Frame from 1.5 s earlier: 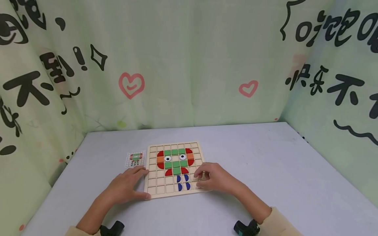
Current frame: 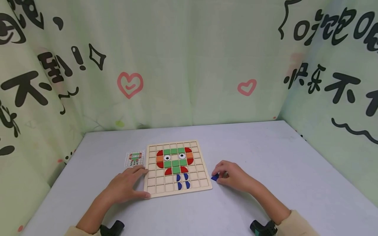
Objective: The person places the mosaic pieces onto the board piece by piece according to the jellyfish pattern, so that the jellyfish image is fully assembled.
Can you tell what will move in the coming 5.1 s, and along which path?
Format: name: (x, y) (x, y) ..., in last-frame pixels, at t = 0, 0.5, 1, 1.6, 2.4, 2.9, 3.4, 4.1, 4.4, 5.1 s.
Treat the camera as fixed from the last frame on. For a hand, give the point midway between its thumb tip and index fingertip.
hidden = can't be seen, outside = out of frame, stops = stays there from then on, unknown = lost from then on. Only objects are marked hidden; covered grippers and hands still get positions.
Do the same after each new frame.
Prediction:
blue semicircle mosaic piece: (215, 177) (213, 176) (210, 174) (194, 173) (178, 173) (171, 176) (168, 177) stops
right hand: (218, 177) (215, 177) (212, 175) (197, 172) (182, 174) (175, 176) (172, 177) (176, 176) (183, 174) (207, 172)

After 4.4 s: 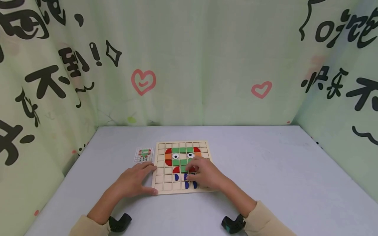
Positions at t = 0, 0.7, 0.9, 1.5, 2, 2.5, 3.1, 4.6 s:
blue semicircle mosaic piece: (222, 175) (222, 175) (222, 175) (222, 177) (222, 175) (215, 171) (201, 173) hidden
right hand: (191, 174) (215, 173) (224, 174) (226, 176) (225, 175) (219, 172) (205, 173) unknown

